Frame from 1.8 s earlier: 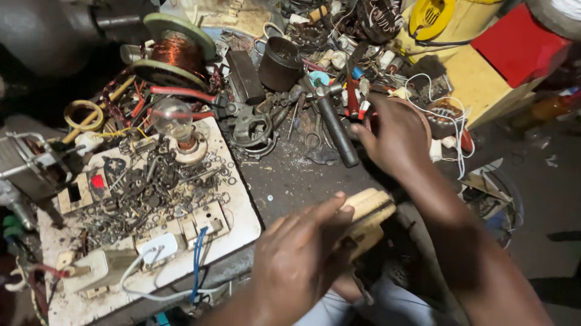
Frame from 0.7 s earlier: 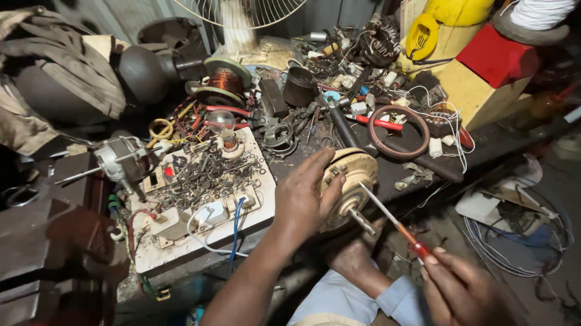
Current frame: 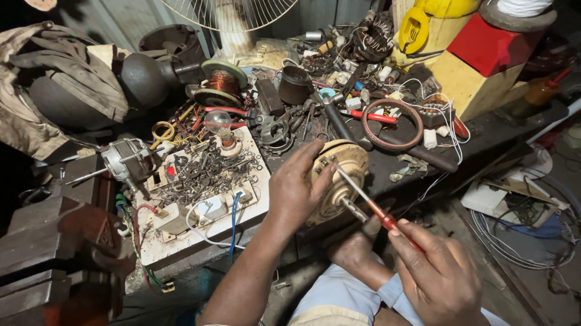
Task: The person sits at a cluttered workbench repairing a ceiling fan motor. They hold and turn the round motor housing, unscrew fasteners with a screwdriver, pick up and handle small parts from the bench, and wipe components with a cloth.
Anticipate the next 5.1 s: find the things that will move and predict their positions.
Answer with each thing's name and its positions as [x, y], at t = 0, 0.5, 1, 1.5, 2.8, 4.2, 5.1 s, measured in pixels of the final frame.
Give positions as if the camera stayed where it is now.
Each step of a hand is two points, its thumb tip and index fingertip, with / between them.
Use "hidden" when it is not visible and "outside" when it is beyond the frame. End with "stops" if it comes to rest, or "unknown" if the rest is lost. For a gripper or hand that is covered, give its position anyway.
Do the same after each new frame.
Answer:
round cream fan motor housing: [337, 181] [342, 179] [347, 178] [353, 175] [358, 168] [361, 170] [358, 164]
red-handled screwdriver: [379, 214] [378, 212] [383, 208] [398, 209] [416, 209] [420, 215] [427, 237]
left hand: [331, 168]/[319, 141] [334, 169]/[324, 141] [339, 170]/[330, 143] [348, 170]/[337, 142] [358, 176]/[339, 138] [359, 179]/[342, 143] [360, 169]/[350, 146]
right hand: [397, 249]/[393, 231] [398, 249]/[395, 229] [406, 246]/[401, 224] [418, 239]/[425, 216] [436, 235]/[449, 220] [439, 239]/[449, 228] [446, 227]/[451, 206]

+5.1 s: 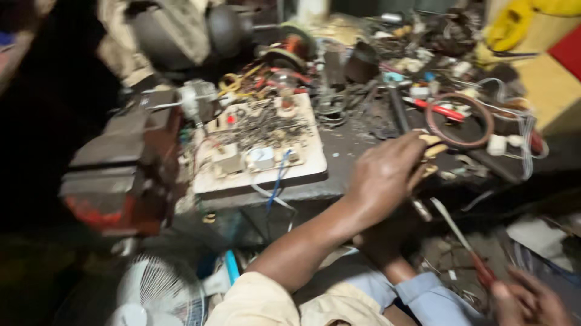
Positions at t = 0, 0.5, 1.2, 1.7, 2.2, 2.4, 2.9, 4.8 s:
round cream fan motor housing: [425, 161] [394, 136] [392, 134] [397, 130] [387, 131] [383, 137] [373, 143] [395, 225]
red-handled screwdriver: [476, 259] [480, 276] [486, 297] [486, 299] [460, 299] [435, 303] [422, 271] hidden
left hand: [424, 167]/[422, 139] [400, 103]/[392, 85] [360, 101]/[359, 101] [367, 102]/[356, 104] [357, 104]/[347, 106] [352, 111]/[342, 114] [341, 119]/[331, 123] [357, 208]/[349, 207]
right hand: [503, 255]/[516, 235] [377, 206]/[382, 192] [393, 212]/[399, 200] [418, 269]/[423, 256] [439, 306]/[445, 295] [442, 317]/[448, 304] [434, 295]/[437, 280] unknown

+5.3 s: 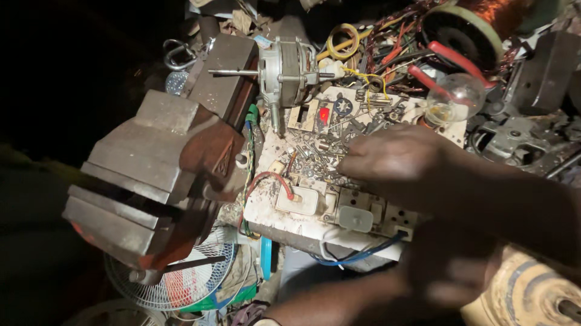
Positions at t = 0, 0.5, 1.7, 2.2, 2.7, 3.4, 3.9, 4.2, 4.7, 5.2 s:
round cream fan motor housing: [531, 294] [523, 274] [525, 279] [518, 278] [517, 279] [513, 278] [513, 279] [512, 280] [517, 277] [509, 270]
left hand: [504, 265]/[496, 253] [505, 268]/[499, 253] [485, 240]/[471, 236] [486, 233]/[469, 226] [484, 238]/[467, 228] [480, 239]/[477, 224] [479, 237]/[476, 223] [471, 226]/[463, 216] [473, 220]/[472, 211] [469, 215]/[466, 207]
right hand: [377, 180]/[354, 169] [409, 178]/[377, 157] [537, 200]/[544, 174] [528, 232]/[525, 205] [523, 235]/[523, 208] [516, 234]/[518, 208] [520, 239]/[522, 212] [526, 239]/[524, 215] [558, 224]/[555, 203] [551, 215]/[550, 187]

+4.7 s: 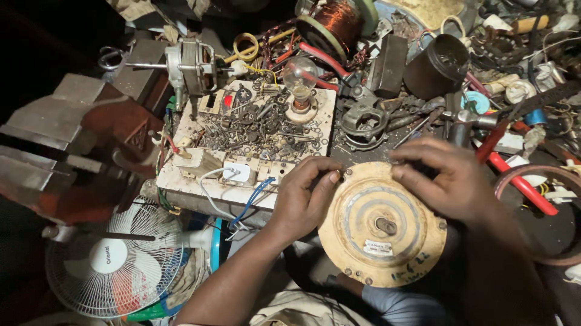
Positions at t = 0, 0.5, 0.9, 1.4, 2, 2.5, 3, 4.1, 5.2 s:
round cream fan motor housing: [383, 225] [380, 221] [377, 219] [374, 217] [376, 217] [388, 221] [395, 232] stops
left hand: [336, 175]/[338, 169] [336, 172]/[336, 168] [334, 182]/[333, 172] [275, 121]/[273, 115] [290, 132]/[288, 121] [359, 218]/[355, 180] [339, 187]/[338, 148] [433, 120]/[425, 108] [414, 135]/[411, 136]
right hand: [397, 174]/[394, 158] [395, 169]/[393, 148] [386, 173]/[384, 152] [389, 169]/[388, 148] [419, 147]/[423, 132] [435, 144]/[445, 129] [424, 147]/[431, 125] [500, 123]/[524, 106] [512, 131]/[534, 115]

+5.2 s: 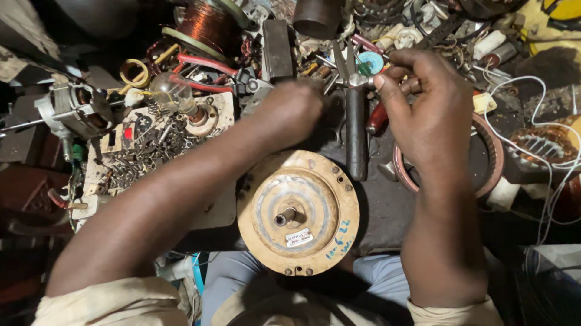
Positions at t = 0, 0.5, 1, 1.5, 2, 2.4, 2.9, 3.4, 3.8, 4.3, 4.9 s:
small dirty grey rag: hidden [278, 42] [271, 122] [226, 179] [256, 288] [266, 320] [249, 283] [256, 252] [262, 268] [329, 231] [280, 293]
left hand: [316, 109]/[316, 110] [255, 68]/[251, 54] [256, 140]/[250, 125] [217, 197]/[215, 178] [246, 308]/[254, 300] outside/[270, 324] outside/[184, 247] [99, 243]/[227, 204] [107, 304]/[252, 241] [154, 321]/[304, 256] [185, 283]/[295, 234]
right hand: [380, 80]/[393, 59] [341, 133]/[336, 108] [335, 139]/[316, 127] [375, 97]/[366, 83] [256, 310]/[262, 295] outside/[284, 320] [249, 285]/[249, 275] [251, 268]/[250, 245] [263, 266]/[270, 250] [341, 267]/[350, 246] [273, 312]/[258, 304]

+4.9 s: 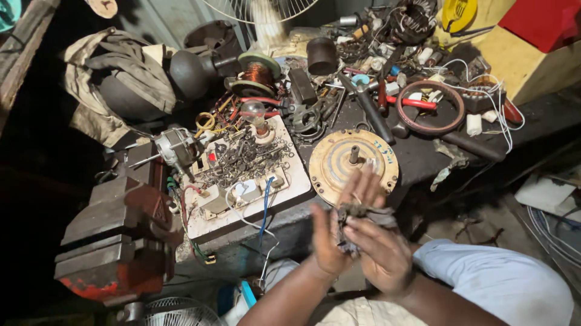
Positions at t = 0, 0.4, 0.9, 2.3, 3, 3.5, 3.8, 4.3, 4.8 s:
small dirty grey rag: [361, 222] [363, 226] [394, 243] hidden [372, 232] [369, 234] [381, 220] [357, 233] hidden
left hand: [308, 207]/[361, 170] [381, 240]/[392, 223] [396, 242]/[394, 214] [368, 238]/[395, 254] [367, 234]/[369, 232] [362, 222]/[372, 233] [375, 237]/[372, 211] [357, 236]/[351, 209] [396, 294]/[378, 221]
right hand: [360, 243]/[350, 231] [391, 228]/[385, 211] [411, 224]/[385, 207] [376, 251]/[374, 232] [377, 250]/[377, 223] [373, 226]/[374, 223] [386, 209]/[386, 205] [357, 245]/[354, 230] [391, 233]/[386, 237]

